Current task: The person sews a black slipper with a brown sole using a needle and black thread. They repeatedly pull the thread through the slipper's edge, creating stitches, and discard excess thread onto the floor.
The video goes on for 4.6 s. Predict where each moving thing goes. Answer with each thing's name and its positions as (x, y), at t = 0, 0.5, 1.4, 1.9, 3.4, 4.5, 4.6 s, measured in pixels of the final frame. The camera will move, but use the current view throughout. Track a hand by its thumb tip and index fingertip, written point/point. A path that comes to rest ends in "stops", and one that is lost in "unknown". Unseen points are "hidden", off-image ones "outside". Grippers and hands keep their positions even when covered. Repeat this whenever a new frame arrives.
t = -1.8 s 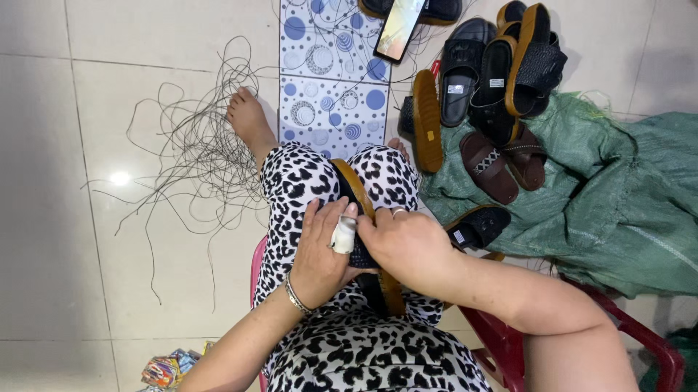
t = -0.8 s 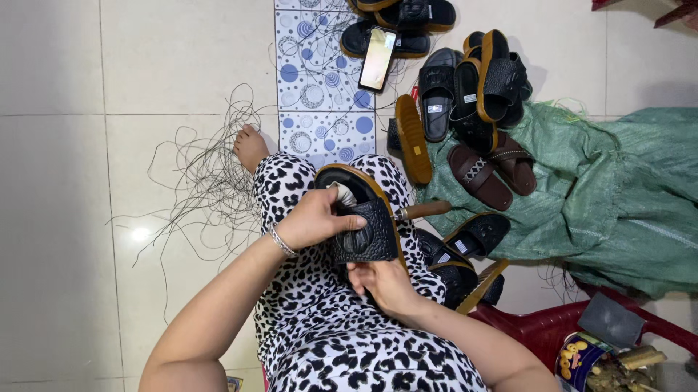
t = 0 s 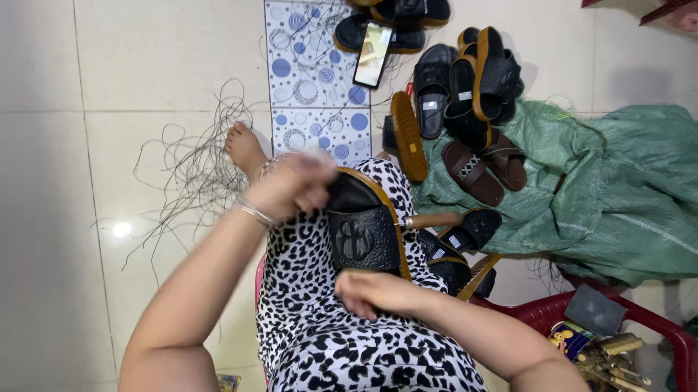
wooden-handled sewing awl: (433, 221) (404, 218) (395, 213) (410, 212) (441, 256) hidden hidden
left hand: (327, 167)/(319, 178) (295, 213)/(292, 207) (367, 210)/(357, 205) (363, 216)/(356, 213) (289, 183)/(278, 184) (269, 215)/(276, 201) (320, 216)/(321, 207)
right hand: (348, 281)/(342, 295) (396, 230)/(389, 210) (389, 221)/(383, 211) (412, 227)/(396, 221) (420, 260)/(418, 272) (558, 173)/(564, 162) (487, 183)/(489, 164)

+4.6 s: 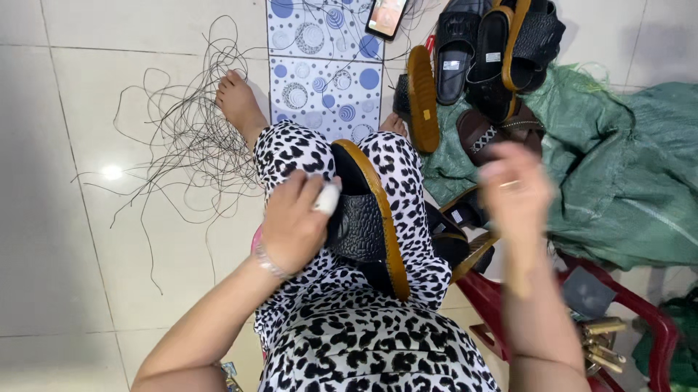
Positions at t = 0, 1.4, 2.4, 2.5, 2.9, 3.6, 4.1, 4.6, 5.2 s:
wooden-handled sewing awl: hidden (412, 211) hidden hidden hidden hidden (462, 231) (431, 238) hidden
left hand: (324, 196)/(325, 185) (368, 276)/(376, 186) (384, 236)/(382, 194) (386, 253)/(373, 194) (332, 200)/(316, 202) (361, 200)/(378, 198) (356, 187)/(353, 188) (337, 195)/(345, 184) (319, 190)/(304, 204)
right hand: (513, 170)/(520, 149) (419, 224)/(392, 209) (393, 219)/(392, 218) (386, 217)/(385, 208) (397, 221)/(392, 200) (406, 239)/(397, 215) (447, 248)/(434, 222) (404, 242)/(403, 233) (435, 196)/(433, 194)

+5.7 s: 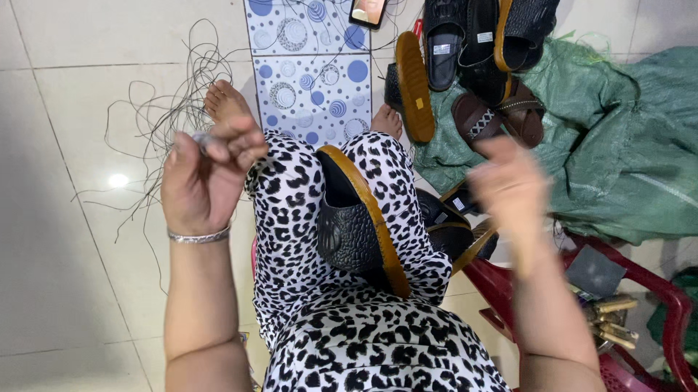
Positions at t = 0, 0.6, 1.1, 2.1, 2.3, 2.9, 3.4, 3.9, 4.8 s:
wooden-handled sewing awl: hidden hidden (401, 217) (386, 222) (383, 222) (417, 223) (490, 232) (462, 231) (417, 231)
left hand: (186, 137)/(224, 159) (165, 115)/(185, 137) (358, 275)/(359, 201) (333, 222)/(338, 217) (347, 193)/(341, 198) (347, 202)/(325, 202) (325, 190)/(327, 184) (297, 197)/(299, 169) (338, 270)/(337, 259)
right hand: (520, 164)/(498, 149) (422, 179)/(419, 180) (407, 227)/(381, 214) (380, 233)/(379, 213) (377, 232)/(376, 210) (419, 239)/(397, 218) (466, 248)/(463, 248) (417, 229)/(407, 219) (398, 231)/(387, 218)

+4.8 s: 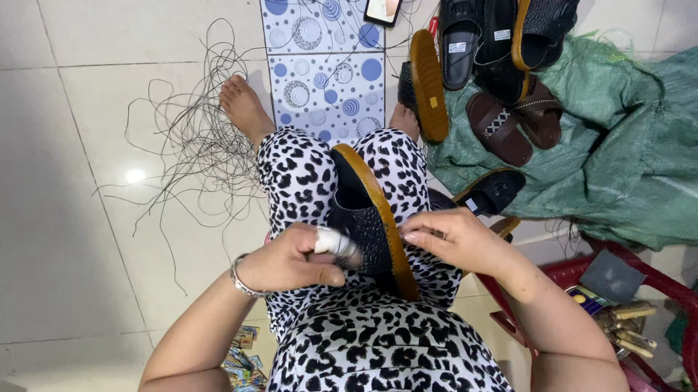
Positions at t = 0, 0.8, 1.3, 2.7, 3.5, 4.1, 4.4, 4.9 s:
wooden-handled sewing awl: (429, 232) (496, 171) (414, 216) (403, 212) (439, 227) (453, 240) (450, 240) (445, 240)
left hand: (349, 268)/(348, 258) (207, 186)/(185, 185) (370, 205)/(353, 186) (339, 215)/(333, 211) (364, 215)/(352, 210) (329, 194)/(337, 177) (332, 216)/(321, 213) (294, 206)/(276, 223)
right hand: (410, 231)/(398, 219) (486, 182)/(489, 143) (423, 226)/(392, 215) (404, 222)/(396, 200) (444, 244)/(421, 215) (431, 255)/(429, 239) (420, 260)/(412, 261) (636, 146)/(640, 141)

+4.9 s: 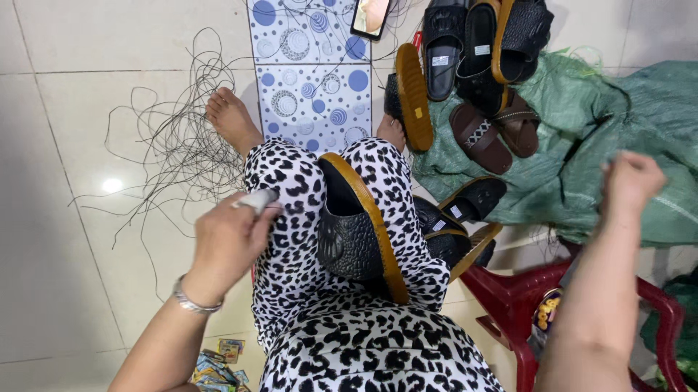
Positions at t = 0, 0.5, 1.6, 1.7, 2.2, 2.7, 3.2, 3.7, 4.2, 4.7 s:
wooden-handled sewing awl: (434, 245) (430, 245) (417, 227) (413, 227) (394, 228) (418, 231) (551, 220) (642, 213) (428, 230) (440, 225)
left hand: (284, 214)/(266, 231) (244, 61)/(253, 41) (363, 247)/(327, 238) (367, 244)/(333, 235) (332, 229)/(322, 227) (353, 217)/(339, 212) (318, 203)/(329, 179) (186, 179)/(188, 164) (354, 268)/(342, 262) (341, 193)/(310, 201)
right hand: (611, 153)/(615, 148) (406, 245)/(398, 243) (427, 234)/(392, 225) (417, 230)/(392, 225) (389, 239)/(390, 222) (430, 250)/(417, 216) (422, 223)/(408, 222) (671, 165)/(684, 162) (401, 229)/(395, 237) (409, 206)/(409, 239)

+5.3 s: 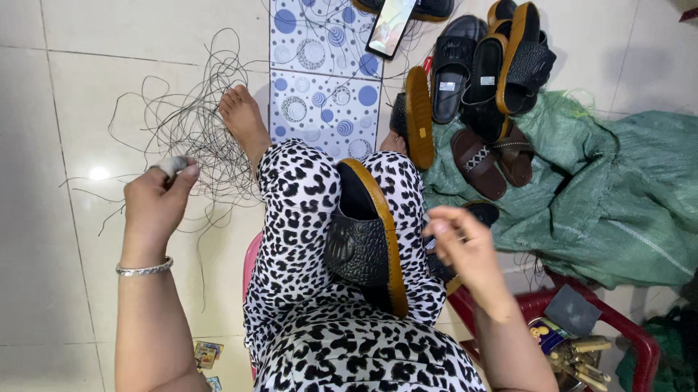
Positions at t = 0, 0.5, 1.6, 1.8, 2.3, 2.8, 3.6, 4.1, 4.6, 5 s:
black slipper with brown sole: (365, 240) (376, 238) (389, 237) (389, 237) (397, 241) (394, 238) (392, 237) (399, 240) stops
tangle of black thread: (196, 144) (196, 144) (208, 165) (212, 171) (172, 76) (197, 87) (197, 87) (204, 87) (205, 93) (212, 181)
left hand: (201, 170)/(194, 166) (211, 248)/(201, 251) (252, 201)/(246, 194) (247, 198)/(244, 193) (163, 93)/(158, 93) (200, 166)/(184, 187) (254, 186)/(253, 187) (226, 119)/(222, 122) (257, 133)/(236, 121) (232, 199)/(231, 193)
right hand: (439, 223)/(432, 210) (419, 226)/(407, 227) (426, 224)/(422, 231) (427, 224)/(423, 233) (434, 228)/(429, 235) (429, 224)/(425, 234) (429, 222)/(426, 236) (436, 228)/(431, 239) stops

